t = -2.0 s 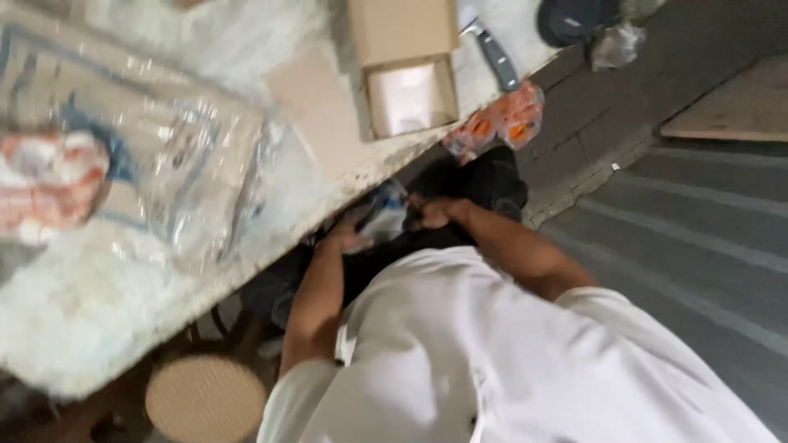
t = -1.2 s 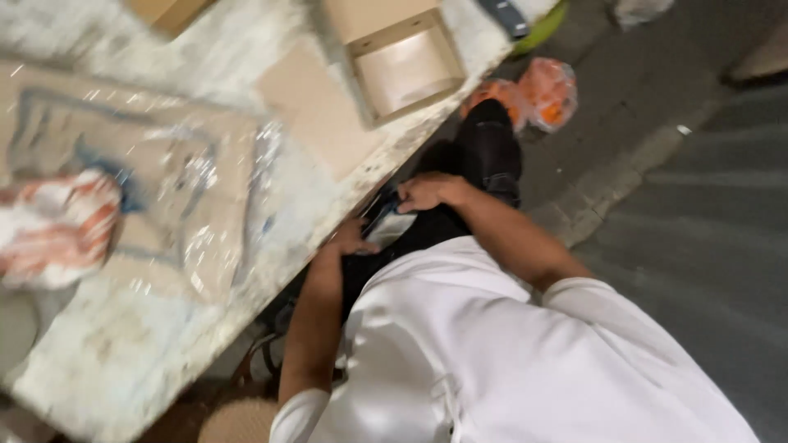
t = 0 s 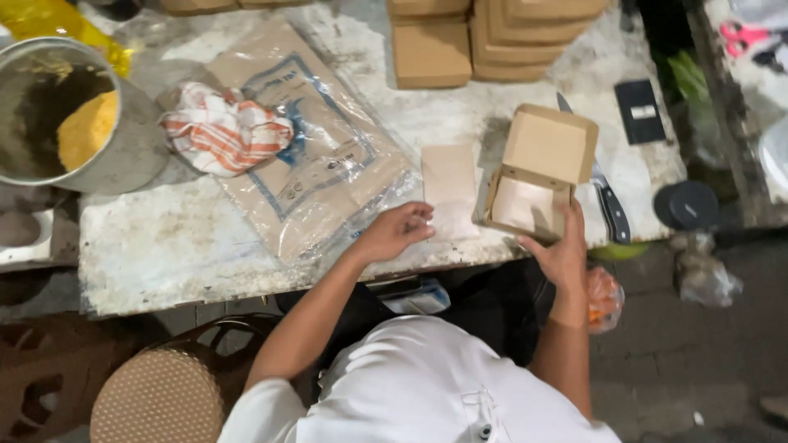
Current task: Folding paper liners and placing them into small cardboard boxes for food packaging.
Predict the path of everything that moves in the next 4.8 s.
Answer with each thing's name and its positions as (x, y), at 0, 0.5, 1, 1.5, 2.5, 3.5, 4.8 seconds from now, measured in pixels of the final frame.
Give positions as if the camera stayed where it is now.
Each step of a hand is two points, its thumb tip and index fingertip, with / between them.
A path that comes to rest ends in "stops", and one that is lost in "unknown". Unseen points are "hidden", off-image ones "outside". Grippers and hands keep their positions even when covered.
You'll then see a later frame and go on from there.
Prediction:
small cardboard box: (539, 176) (484, 187) (446, 183) (461, 209) (452, 199) (450, 195) hidden
left hand: (431, 232)/(432, 210) (428, 176)/(411, 151) (397, 190)/(389, 156) (413, 234)/(435, 214) (427, 244)/(431, 210) (454, 248)/(431, 206) outside
right hand: (520, 236)/(562, 198) (511, 246)/(525, 243) (487, 231)/(497, 225) (495, 221)/(515, 223) (439, 240)/(452, 212) (455, 275)/(483, 201) (490, 233)/(486, 226)

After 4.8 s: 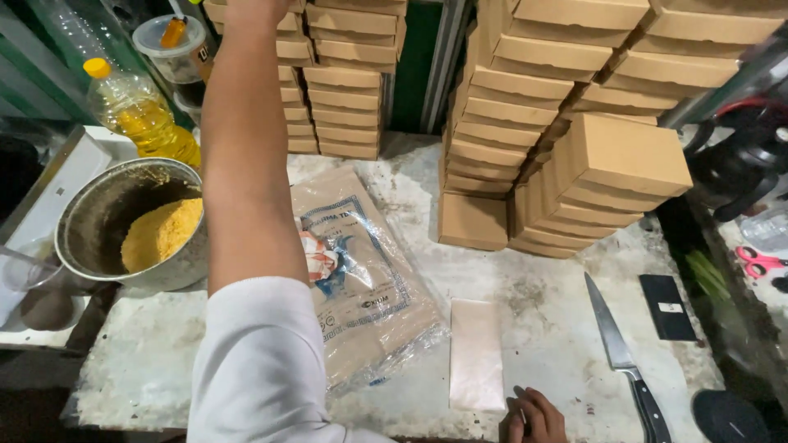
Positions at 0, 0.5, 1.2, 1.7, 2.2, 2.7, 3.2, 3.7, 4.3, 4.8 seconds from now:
small cardboard box: (473, 221) (473, 221) (473, 221) (473, 221) (483, 224) (491, 266) (523, 350) (540, 375) stops
small paper liner: (477, 354) (477, 354) (477, 354) (477, 354) (477, 354) (504, 407) outside outside (546, 409) (542, 415)
right hand: (518, 412)/(514, 402) (528, 408)/(518, 399) (519, 413)/(515, 412) (470, 431)/(490, 380) outside/(492, 407) (491, 439)/(497, 426) outside (627, 435)/(630, 434) (570, 408)/(546, 407) (562, 414)/(533, 409)

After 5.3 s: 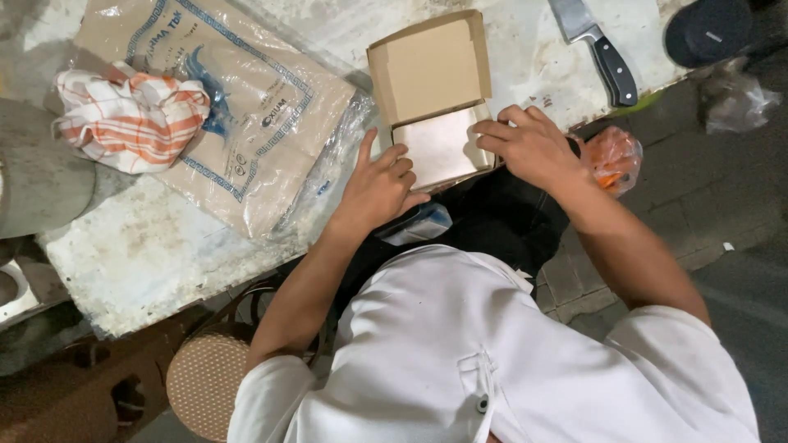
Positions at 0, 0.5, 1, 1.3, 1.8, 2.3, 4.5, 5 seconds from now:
small cardboard box: (433, 105) (433, 105) (435, 101) (448, 118) (459, 105) (412, 137) hidden hidden
left hand: (429, 192)/(408, 181) (436, 206)/(417, 169) (379, 69)/(353, 38) (391, 149)/(417, 126) (431, 167)/(423, 142) (402, 171)/(377, 150) unknown
right hand: (492, 139)/(482, 143) (501, 169)/(470, 149) (459, 176)/(504, 121) (471, 155)/(526, 104) (466, 163)/(482, 128) (478, 134)/(483, 113) (452, 109)/(454, 92) (453, 112)/(456, 94)

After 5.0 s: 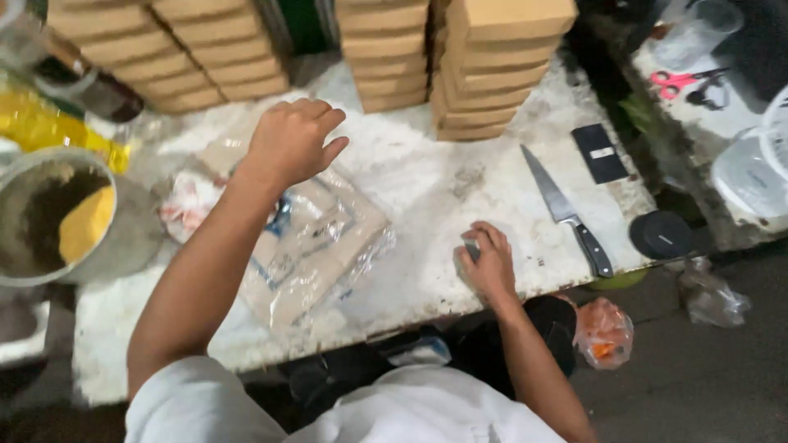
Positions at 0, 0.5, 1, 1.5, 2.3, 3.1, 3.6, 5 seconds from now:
large brown paper sheet: hidden hidden hidden hidden (372, 284) (458, 263) (483, 259) (459, 233)
left hand: (337, 142)/(335, 122) (358, 303)/(350, 278) (322, 274)/(326, 277) (346, 286)/(332, 272) (438, 319)/(434, 325) (447, 283)/(446, 258) (432, 358)/(426, 312) (415, 261)/(415, 240)
right hand: (462, 250)/(465, 238) (460, 252)/(465, 244) (461, 253)/(465, 245) (461, 252)/(464, 246) (482, 246)/(479, 239) (543, 298)/(568, 271) (600, 270)/(592, 244) (449, 312)/(447, 282)

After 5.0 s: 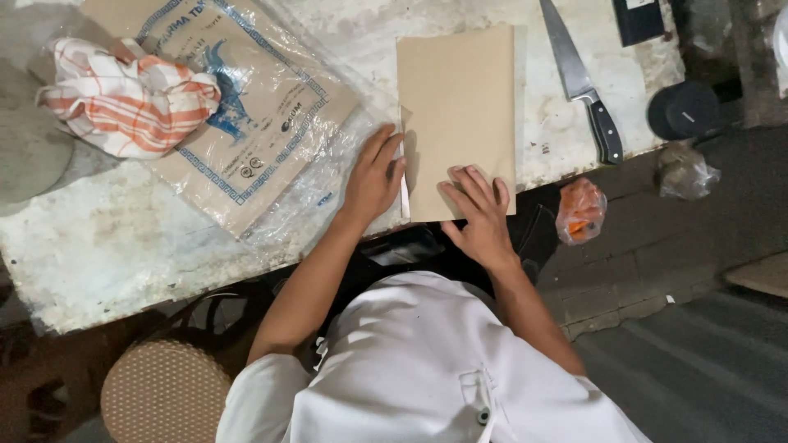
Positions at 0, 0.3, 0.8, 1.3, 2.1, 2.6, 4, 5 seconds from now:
left hand: (403, 159)/(402, 133) (418, 167)/(411, 138) (413, 164)/(414, 134) (409, 161)/(414, 134) (497, 135)/(518, 110) (506, 63)/(516, 36) (498, 67)/(509, 40) (512, 72)/(513, 38)
right hand: (442, 216)/(442, 184) (430, 215)/(435, 185) (456, 199)/(471, 165) (449, 204)/(465, 171) (447, 203)/(464, 167) (454, 200)/(465, 169) (463, 198)/(474, 159) (485, 252)/(500, 220)

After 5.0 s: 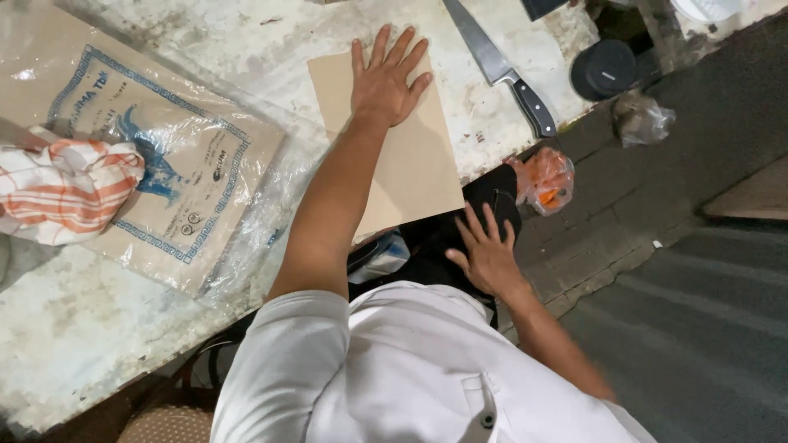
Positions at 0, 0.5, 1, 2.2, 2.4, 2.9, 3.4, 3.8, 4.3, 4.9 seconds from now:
large brown paper sheet: (388, 139) (388, 129) (383, 136) (398, 104) (395, 107) (398, 117) (398, 117) (398, 117) (398, 117) (407, 117)
black-handled chef's knife: (500, 69) (500, 69) (500, 69) (549, 200) (506, 250) (490, 260) (491, 261) (493, 267) (487, 263) (460, 240)
left hand: (429, 72)/(424, 38) (472, 255)/(491, 223) outside/(433, 439) (456, 159)/(443, 113) (456, 141)/(430, 98) (462, 145)/(435, 103) (462, 156)/(442, 109) (463, 157)/(442, 112) (462, 158)/(441, 112) (470, 175)/(467, 132)
right hand: (449, 251)/(458, 215) (479, 217)/(470, 213) (457, 198)/(447, 213) (540, 249)/(535, 240) (505, 292)/(504, 282) (501, 305)/(500, 287) (499, 304)/(499, 287) (501, 317)/(501, 301) (496, 308)/(496, 290) (456, 275)/(448, 258)

